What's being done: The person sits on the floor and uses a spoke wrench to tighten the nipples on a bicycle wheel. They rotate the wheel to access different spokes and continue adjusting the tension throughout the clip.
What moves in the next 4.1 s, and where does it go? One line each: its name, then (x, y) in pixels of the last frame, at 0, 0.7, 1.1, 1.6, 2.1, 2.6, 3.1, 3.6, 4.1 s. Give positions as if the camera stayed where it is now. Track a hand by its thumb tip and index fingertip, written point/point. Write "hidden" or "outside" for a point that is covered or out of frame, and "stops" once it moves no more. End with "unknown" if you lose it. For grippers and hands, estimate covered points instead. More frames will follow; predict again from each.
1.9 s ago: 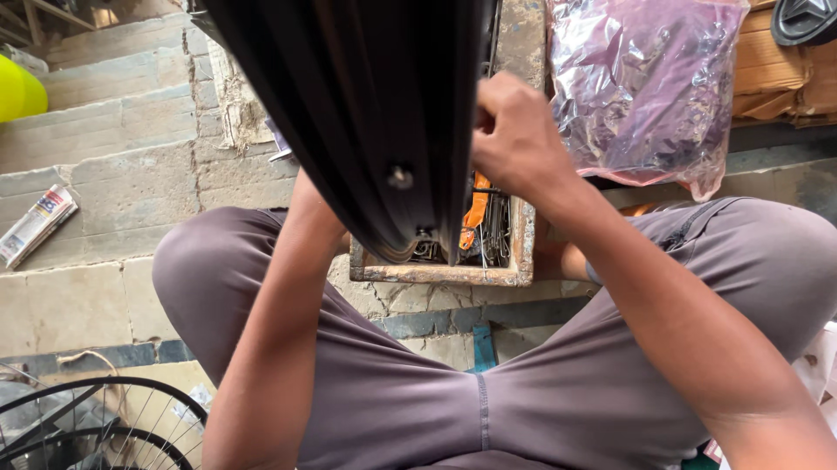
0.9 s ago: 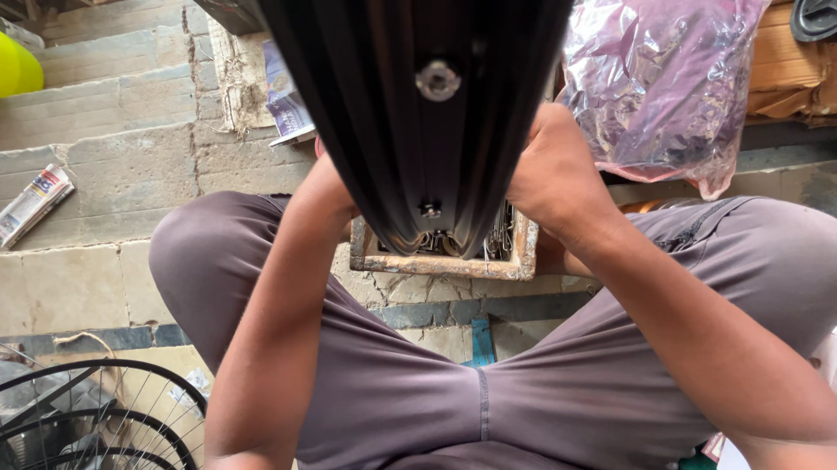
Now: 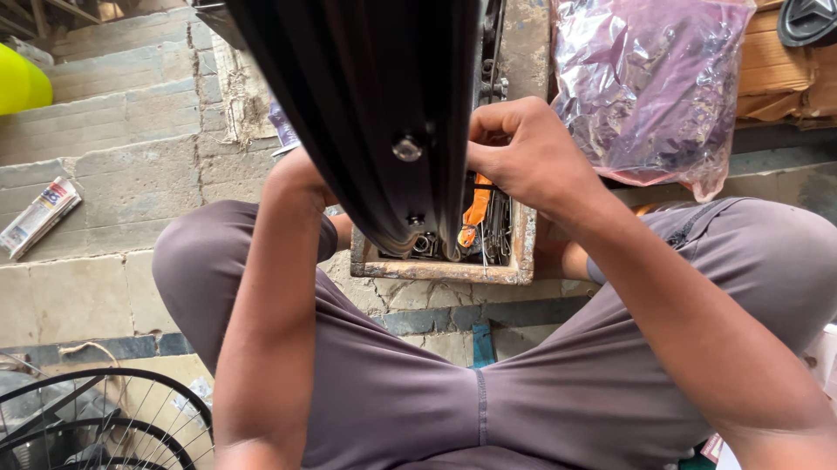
black spoked bicycle wheel: (382, 104) (394, 107) (379, 101) (423, 108) (355, 105) (407, 107) (413, 99) (422, 100) (386, 102)
left hand: (406, 144)/(412, 142) (433, 151)/(434, 125) (428, 149)/(429, 118) (416, 142)/(414, 113) (410, 163)/(412, 138) (420, 126)/(424, 102) (413, 147)/(418, 127) (411, 162)/(414, 134) (424, 133)/(431, 109)
right hand: (448, 149)/(454, 158) (464, 153)/(470, 155) (438, 149)/(433, 144) (487, 146)/(487, 147) (444, 150)/(455, 150) (467, 142)/(481, 150) (456, 143)/(459, 133) (460, 154)/(476, 149) (436, 136)/(447, 142)

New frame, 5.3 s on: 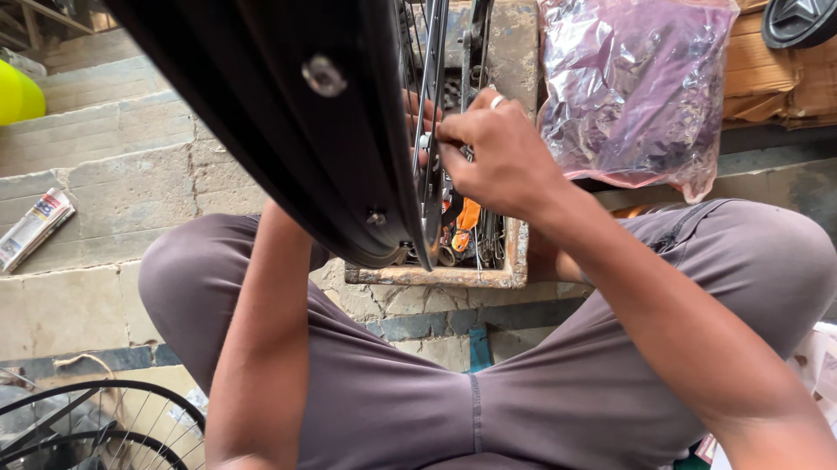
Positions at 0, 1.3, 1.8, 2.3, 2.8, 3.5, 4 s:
black spoked bicycle wheel: (307, 104) (348, 108) (417, 115) (363, 116) (333, 112) (404, 112) (427, 113)
left hand: (407, 118)/(432, 105) (421, 158)/(424, 138) (424, 137)/(440, 114) (409, 126)/(416, 91) (417, 156)/(414, 140) (394, 98)/(412, 94) (431, 118)/(442, 97)
right hand: (446, 152)/(437, 140) (454, 160)/(452, 149) (468, 170)/(472, 172) (444, 175)/(453, 173) (411, 153)/(408, 154) (455, 134)/(473, 155) (447, 160)/(463, 169)

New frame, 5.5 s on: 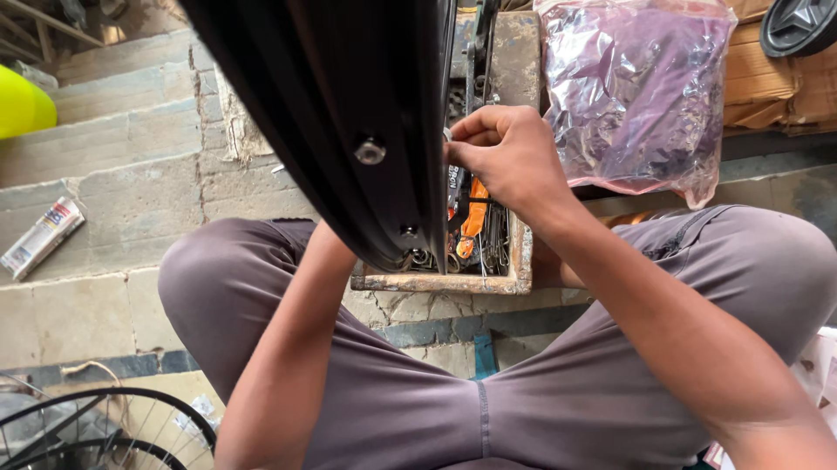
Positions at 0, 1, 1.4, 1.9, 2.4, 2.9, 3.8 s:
black spoked bicycle wheel: (347, 111) outside outside outside outside outside (245, 65)
round metal spoke wrench: (446, 138) hidden hidden hidden hidden hidden (419, 129)
left hand: (431, 166)/(432, 159) (486, 132)/(454, 131) (465, 138)/(469, 129) (454, 153)/(460, 136) (432, 171)/(446, 142) (428, 177)/(424, 153) (397, 110)/(389, 83)
right hand: (444, 144)/(447, 136) (482, 119)/(474, 116) (484, 101)/(491, 90) (473, 154)/(477, 151) (459, 170)/(463, 154) (438, 159)/(435, 145) (423, 121)/(420, 106)

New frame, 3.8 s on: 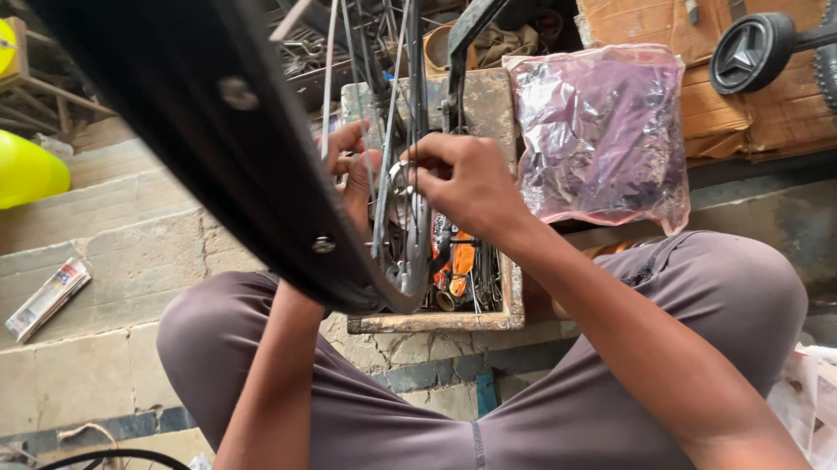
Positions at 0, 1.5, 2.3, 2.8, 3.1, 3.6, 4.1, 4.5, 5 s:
black spoked bicycle wheel: (242, 131) (273, 182) (389, 178) (394, 178) (458, 173) (390, 172) (361, 177) (428, 173) (425, 176)
round metal spoke wrench: (403, 176) (431, 159) hidden hidden hidden hidden hidden hidden hidden
left hand: (381, 161)/(373, 137) (391, 196)/(398, 185) (399, 194)/(407, 195) (407, 214)/(412, 197) (408, 204)/(408, 180) (399, 216)/(414, 198) (376, 199)/(386, 182) (405, 202)/(414, 188) (384, 194)/(395, 182)
right hand: (406, 170)/(403, 156) (428, 153)/(429, 142) (436, 207)/(445, 182) (421, 200)/(414, 172) (443, 205)/(436, 178) (461, 169)/(461, 130) (446, 212)/(448, 186) (444, 216)/(430, 190) (465, 197)/(459, 177)

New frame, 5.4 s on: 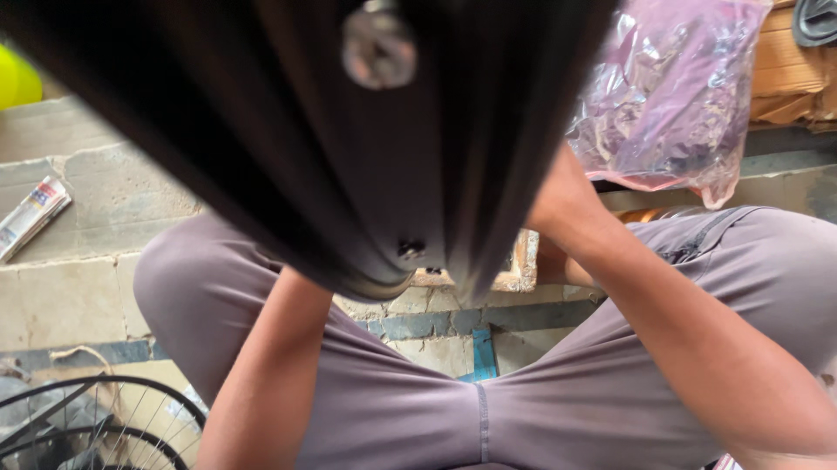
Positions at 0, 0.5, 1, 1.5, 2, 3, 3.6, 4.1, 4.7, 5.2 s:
black spoked bicycle wheel: (347, 124) (365, 130) (405, 138) (240, 144) (238, 197) (210, 180) (218, 153) (234, 148) (221, 162) (217, 165)
round metal spoke wrench: hidden hidden hidden hidden (451, 137) (435, 171) (477, 103) (431, 151) (434, 168) (437, 159)
left hand: (376, 157)/(388, 144) (337, 85)/(350, 74) (325, 87)/(340, 75) (357, 136)/(371, 124) (438, 145)/(431, 131) (442, 146)/(434, 157) (426, 120)/(426, 116) (432, 124)/(428, 123) (440, 143)/(422, 126) (433, 124)/(426, 123)
right hand: (489, 179)/(489, 152) (462, 168)/(458, 143) (476, 170)/(469, 146) (449, 173)/(453, 163) (456, 149)/(463, 155) (443, 178)/(432, 164) (475, 104)/(484, 110) (444, 163)/(453, 160) (449, 164)/(444, 161) (448, 168)/(454, 168)

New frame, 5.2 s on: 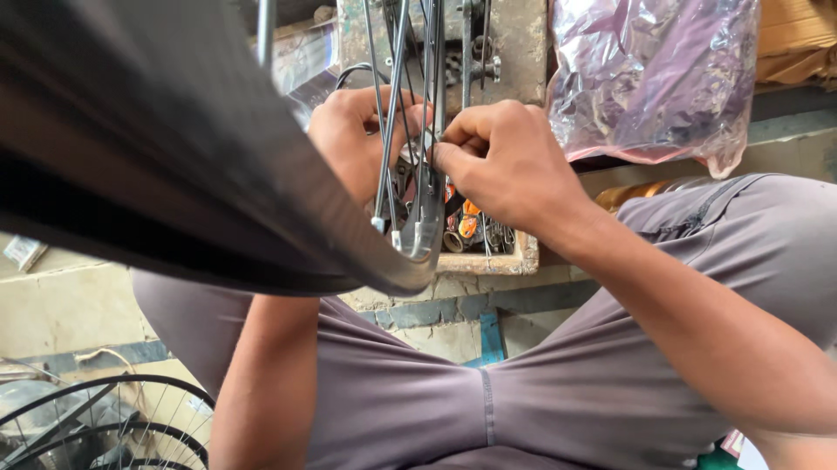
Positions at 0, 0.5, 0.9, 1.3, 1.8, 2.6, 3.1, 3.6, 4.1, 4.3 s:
black spoked bicycle wheel: (209, 163) (215, 208) (207, 195) (211, 204) (197, 159) (201, 187) (194, 163) (196, 164) (188, 172) (193, 186)
round metal spoke wrench: (430, 144) (424, 149) (425, 141) (453, 131) (438, 146) (435, 131) (428, 143) (415, 87) (442, 148) (430, 139)
left hand: (424, 108)/(417, 108) (428, 139)/(424, 125) (426, 126)/(406, 119) (425, 135)/(424, 118) (433, 119)/(423, 101) (428, 111)/(428, 88) (431, 104)/(414, 107) (380, 68)/(400, 66) (412, 100)/(411, 95) (414, 99)/(417, 101)
right hand: (442, 152)/(448, 152) (437, 144)/(433, 141) (440, 150)/(428, 130) (459, 122)/(448, 113) (445, 145)/(437, 117) (442, 140)/(435, 133) (444, 150)/(425, 135) (434, 87)/(427, 67) (454, 154)/(457, 125) (439, 153)/(439, 122)

